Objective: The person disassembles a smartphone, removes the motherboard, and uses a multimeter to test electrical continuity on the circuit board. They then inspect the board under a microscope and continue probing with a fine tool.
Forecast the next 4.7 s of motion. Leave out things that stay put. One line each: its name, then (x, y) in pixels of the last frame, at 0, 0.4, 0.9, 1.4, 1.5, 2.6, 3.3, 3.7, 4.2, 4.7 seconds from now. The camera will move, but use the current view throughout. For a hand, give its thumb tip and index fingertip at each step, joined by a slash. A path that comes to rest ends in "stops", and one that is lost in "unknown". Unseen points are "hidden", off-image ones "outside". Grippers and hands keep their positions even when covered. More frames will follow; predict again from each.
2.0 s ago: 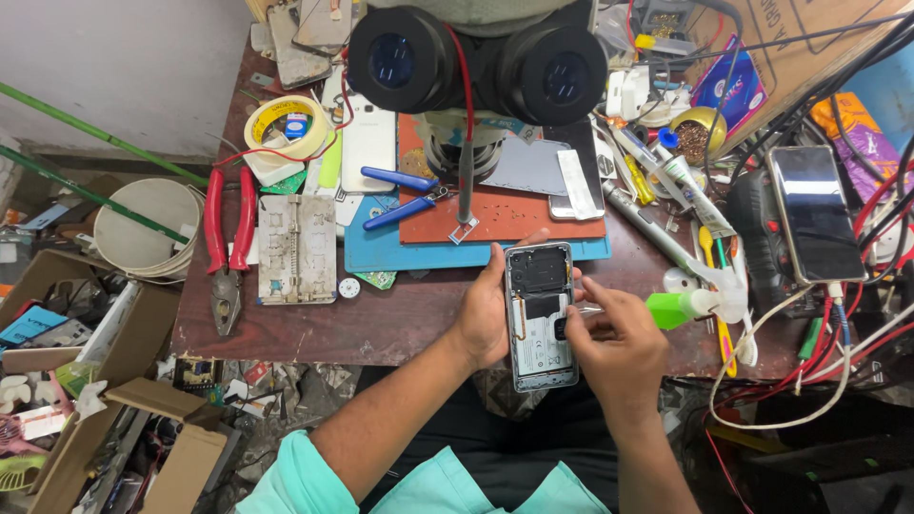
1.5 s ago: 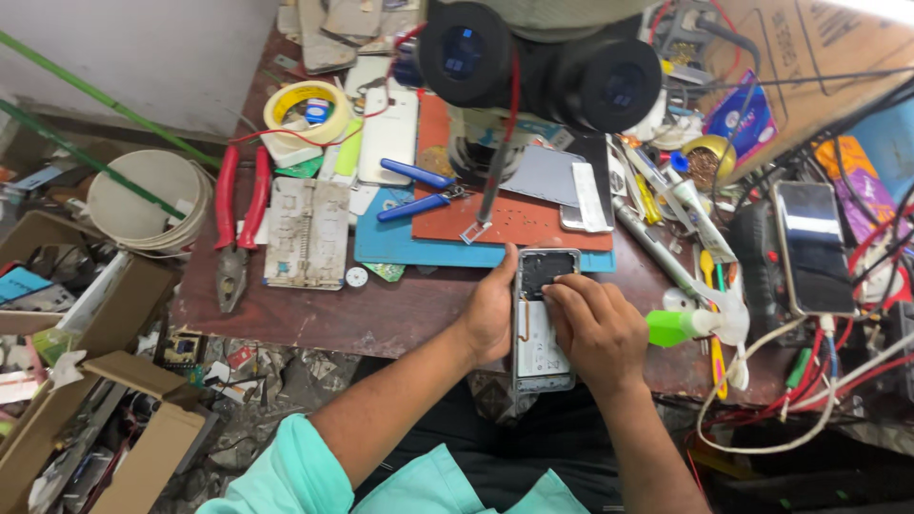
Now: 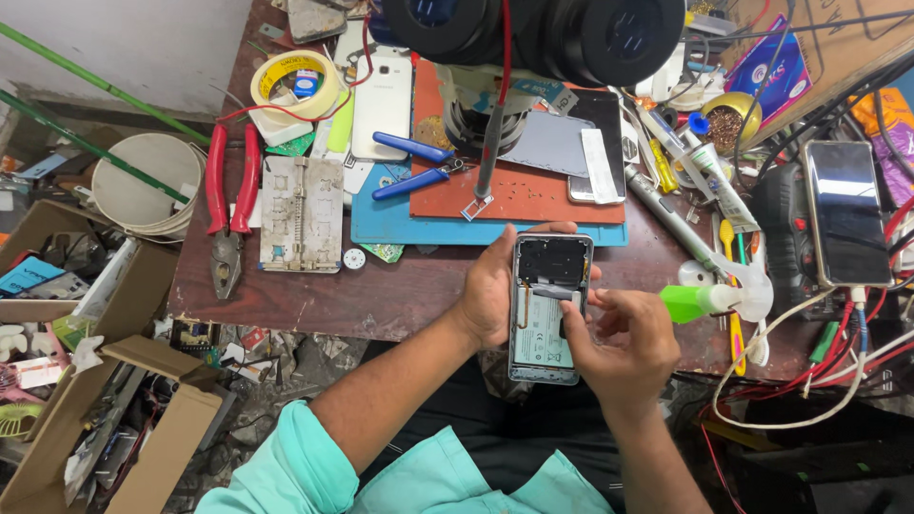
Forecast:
silver phone midframe: (548, 311) (551, 312) (530, 323) (522, 321) (512, 306) (509, 323) (513, 323) (505, 320) stops
black motherboard cover plate: (551, 260) (549, 254) (561, 252) (559, 251) (555, 252) (556, 251) (581, 259) (625, 152) (604, 152) (604, 152)
left hand: (504, 222)/(575, 229) (506, 218)/(568, 218) (497, 214)/(573, 219) (528, 271)/(572, 220) (534, 273)/(574, 222) (526, 268)/(571, 221) (523, 260)/(575, 224) (525, 265)/(582, 224) (522, 269)/(584, 232) (526, 275)/(586, 236)
right hand: (568, 303)/(601, 291) (584, 316)/(622, 282) (534, 360)/(568, 326) (522, 362)/(545, 335) (523, 366)/(548, 337) (577, 274)/(570, 269) (617, 268)/(616, 271) (628, 180)/(633, 168) (644, 272)/(657, 218) (630, 291)/(652, 240)

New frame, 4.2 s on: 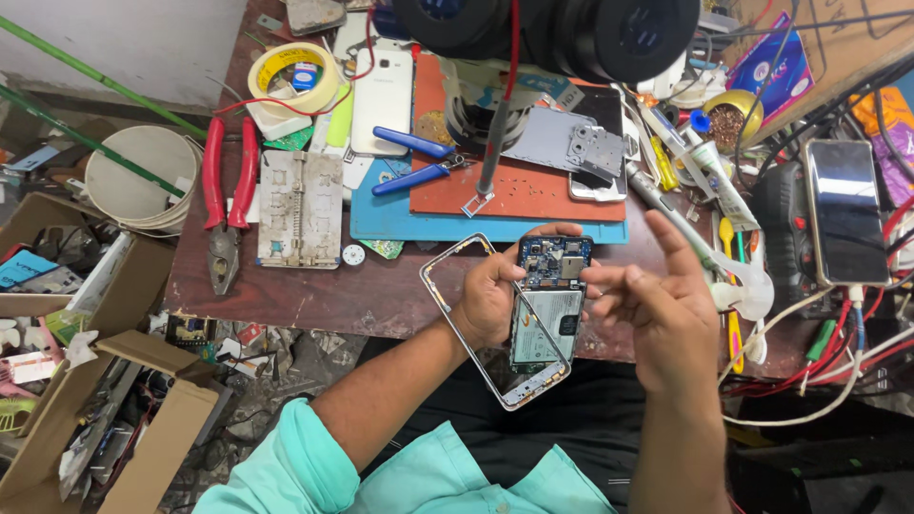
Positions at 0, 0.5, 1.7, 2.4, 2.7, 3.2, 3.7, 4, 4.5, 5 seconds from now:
opened smartphone with blue motherboard and battery: (548, 304) (549, 309) (550, 312) (549, 314) (549, 310) (555, 309) (557, 308) (576, 305) (602, 304) (611, 300)
silver phone midframe: (494, 323) (495, 326) (501, 328) (501, 329) (501, 327) (506, 329) (345, 336) (416, 375) (449, 316) (497, 187)
left hand: (516, 270)/(577, 234) (519, 276)/(579, 238) (519, 280)/(585, 244) (526, 281)/(583, 249) (524, 275)/(582, 241) (526, 275)/(588, 238) (366, 238)/(411, 231) (442, 317)/(457, 307) (508, 350)/(495, 325) (555, 230)/(564, 203)
right hand: (636, 273)/(648, 220) (622, 292)/(643, 242) (565, 294)/(617, 232) (547, 294)/(599, 235) (585, 304)/(632, 258) (555, 310)/(581, 258) (564, 304)/(563, 256) (587, 294)/(578, 248) (625, 289)/(600, 244) (636, 287)/(606, 242)

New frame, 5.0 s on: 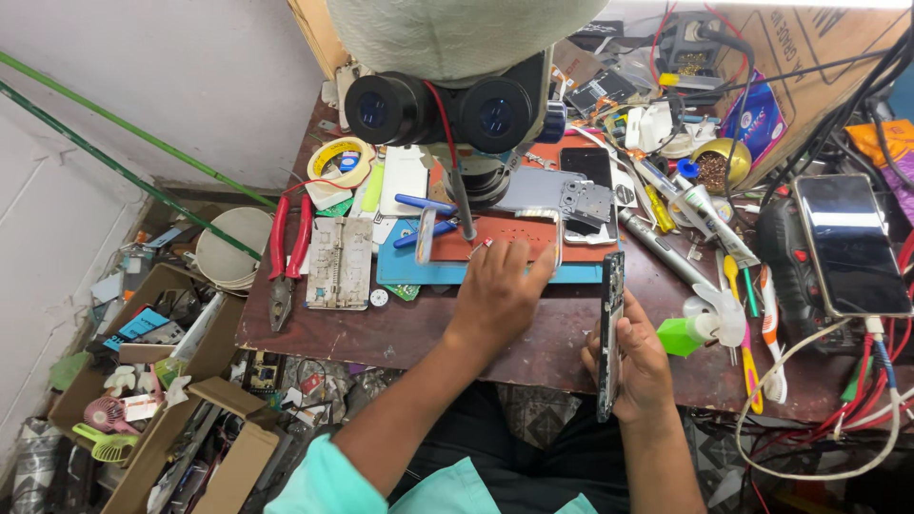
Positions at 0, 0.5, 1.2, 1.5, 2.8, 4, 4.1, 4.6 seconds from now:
opened smartphone with blue motherboard and battery: (611, 336) (597, 328) (554, 324) (564, 335) (562, 338) (598, 465) stops
silver phone midframe: (490, 234) (514, 195) stops
left hand: (544, 270)/(550, 246) (537, 287)/(544, 251) (551, 339)/(548, 282) (553, 349)/(554, 289) (545, 347)/(559, 303) (552, 466)/(565, 335) (556, 473)/(566, 339) (557, 463)/(554, 335)
right hand: (630, 321)/(606, 281) (606, 325)/(607, 286) (582, 332)/(583, 296) (598, 330)/(581, 314) (593, 331)/(578, 317) (673, 489)/(636, 463) (674, 484)/(637, 459) (674, 478)/(634, 458)

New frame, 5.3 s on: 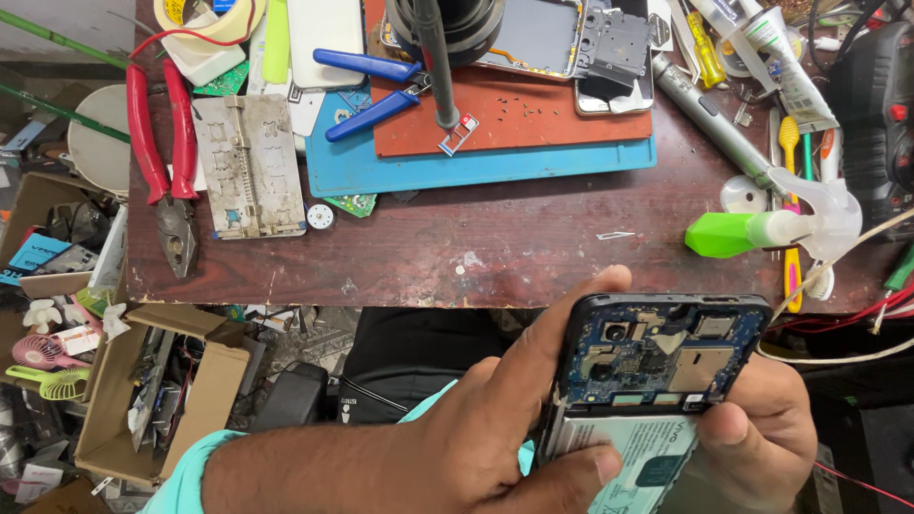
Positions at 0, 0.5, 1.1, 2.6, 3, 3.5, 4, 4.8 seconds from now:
opened smartphone with blue motherboard and battery: (640, 421) (631, 407) (654, 111) (607, 199) stops
left hand: (606, 454)/(606, 271) (597, 449)/(607, 262) (630, 133)/(581, 7) (598, 213)/(606, 61) (594, 214)/(609, 71) (593, 210)/(605, 69) (591, 214)/(610, 72) (593, 215)/(618, 79)
right hand: (736, 422)/(659, 393) (734, 424)/(648, 382) (743, 91)/(677, 85) (674, 169)/(626, 150) (672, 165)/(622, 147) (672, 168)/(625, 153) (676, 174)/(631, 148) (678, 175)/(634, 142)

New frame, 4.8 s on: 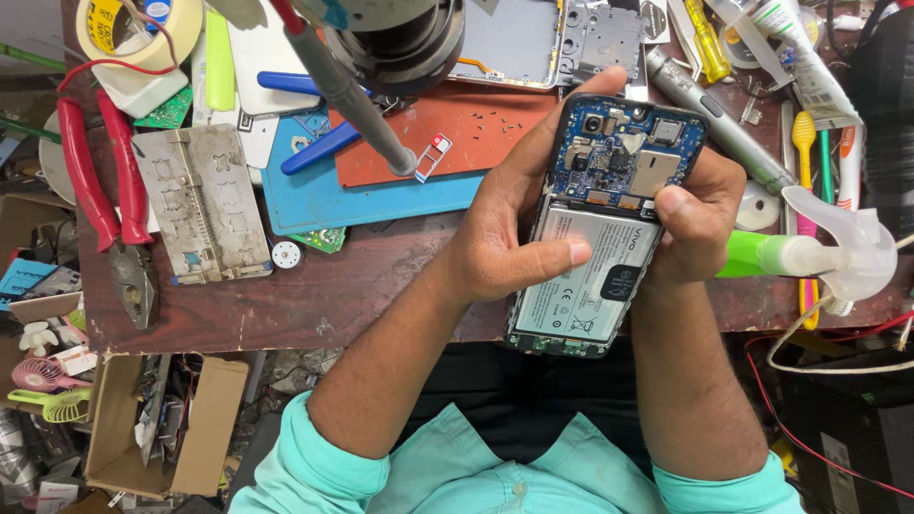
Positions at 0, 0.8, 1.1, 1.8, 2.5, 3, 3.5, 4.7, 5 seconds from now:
opened smartphone with blue motherboard and battery: (603, 227) (602, 228) (603, 228) (604, 230) (603, 233) (604, 232) (607, 235) (529, 261) (531, 274)
left hand: (580, 252)/(603, 90) (578, 254)/(602, 93) (577, 252)/(604, 94) (581, 254)/(608, 112) (572, 259)/(614, 127) (577, 259)/(617, 125) (573, 264)/(620, 130) (515, 310)/(549, 199) (496, 323)/(552, 241)
right hand: (676, 195)/(625, 155) (675, 195)/(623, 155) (675, 195)/(622, 159) (674, 197)/(623, 161) (672, 205)/(621, 165) (670, 202)/(619, 161) (677, 214)/(623, 175) (612, 295)/(583, 261) (615, 309)/(595, 274)

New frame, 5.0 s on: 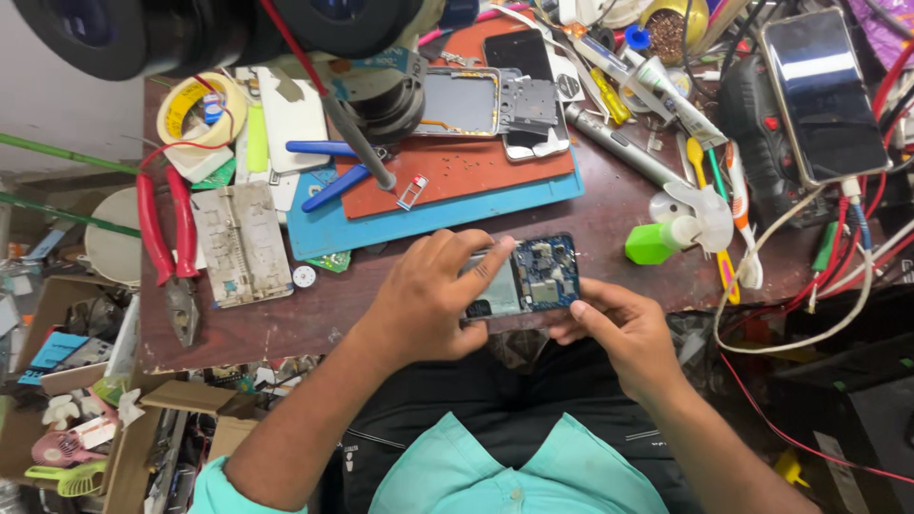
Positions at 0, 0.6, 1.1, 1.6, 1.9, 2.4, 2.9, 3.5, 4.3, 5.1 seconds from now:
opened smartphone with blue motherboard and battery: (503, 278) (513, 294) (515, 301) (413, 270) (395, 286) (491, 285) (516, 269) (509, 251) stops
black-screen smartphone with charging cable: (824, 96) (824, 96) (824, 96) (824, 96) (824, 96) (824, 96) (824, 96) (811, 88) (825, 56) (871, 63)
left hand: (476, 318)/(508, 240) (481, 340)/(517, 252) (480, 346)/(516, 258) (390, 327)/(412, 231) (377, 342)/(401, 241) (474, 324)/(504, 247) (500, 311)/(525, 252) (493, 289)/(516, 249) stops
right hand: (578, 306)/(561, 281) (604, 302)/(573, 306) (593, 308)/(571, 302) (557, 306)/(556, 276) (469, 319)/(483, 244) (583, 308)/(577, 280) (610, 334)/(608, 322) (759, 153)/(854, 72) (841, 112)/(871, 60) (734, 166)/(845, 74)

